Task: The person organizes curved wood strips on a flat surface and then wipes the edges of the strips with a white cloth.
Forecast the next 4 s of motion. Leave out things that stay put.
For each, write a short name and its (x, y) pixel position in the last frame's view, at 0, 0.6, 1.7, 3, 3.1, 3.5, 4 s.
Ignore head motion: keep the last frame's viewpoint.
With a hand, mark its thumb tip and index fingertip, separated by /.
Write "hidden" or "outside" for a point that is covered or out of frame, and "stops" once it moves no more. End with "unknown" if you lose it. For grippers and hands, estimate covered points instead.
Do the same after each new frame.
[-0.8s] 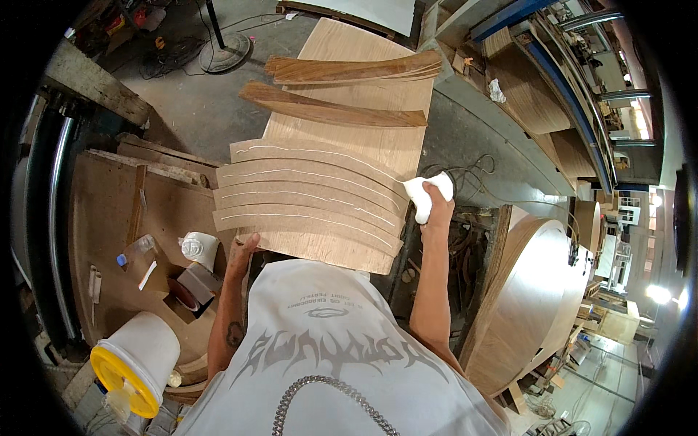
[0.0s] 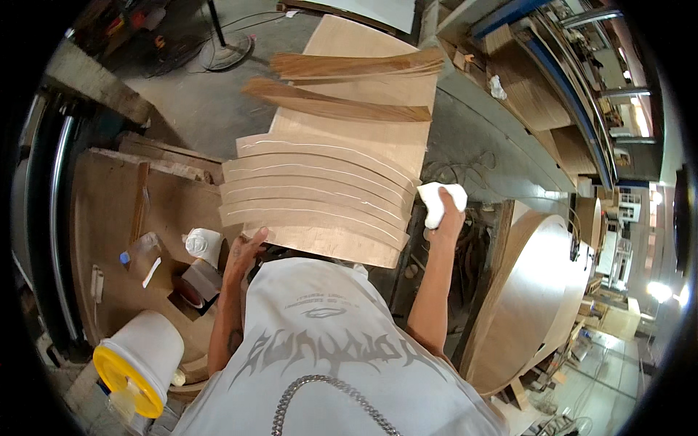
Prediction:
white glue bottle: (441, 202) (210, 219) (181, 214) stops
left hand: (265, 233)/(262, 237) (199, 225)/(205, 211) (217, 194)/(223, 171) (212, 203)/(224, 182) (214, 203)/(223, 183) (213, 191)/(220, 172) (213, 189)/(218, 166)
right hand: (445, 191)/(447, 191) (284, 244)/(281, 215) (433, 218)/(426, 208) (432, 237)/(418, 221) (428, 237)/(417, 222) (416, 228)/(410, 213) (408, 229)/(402, 215)

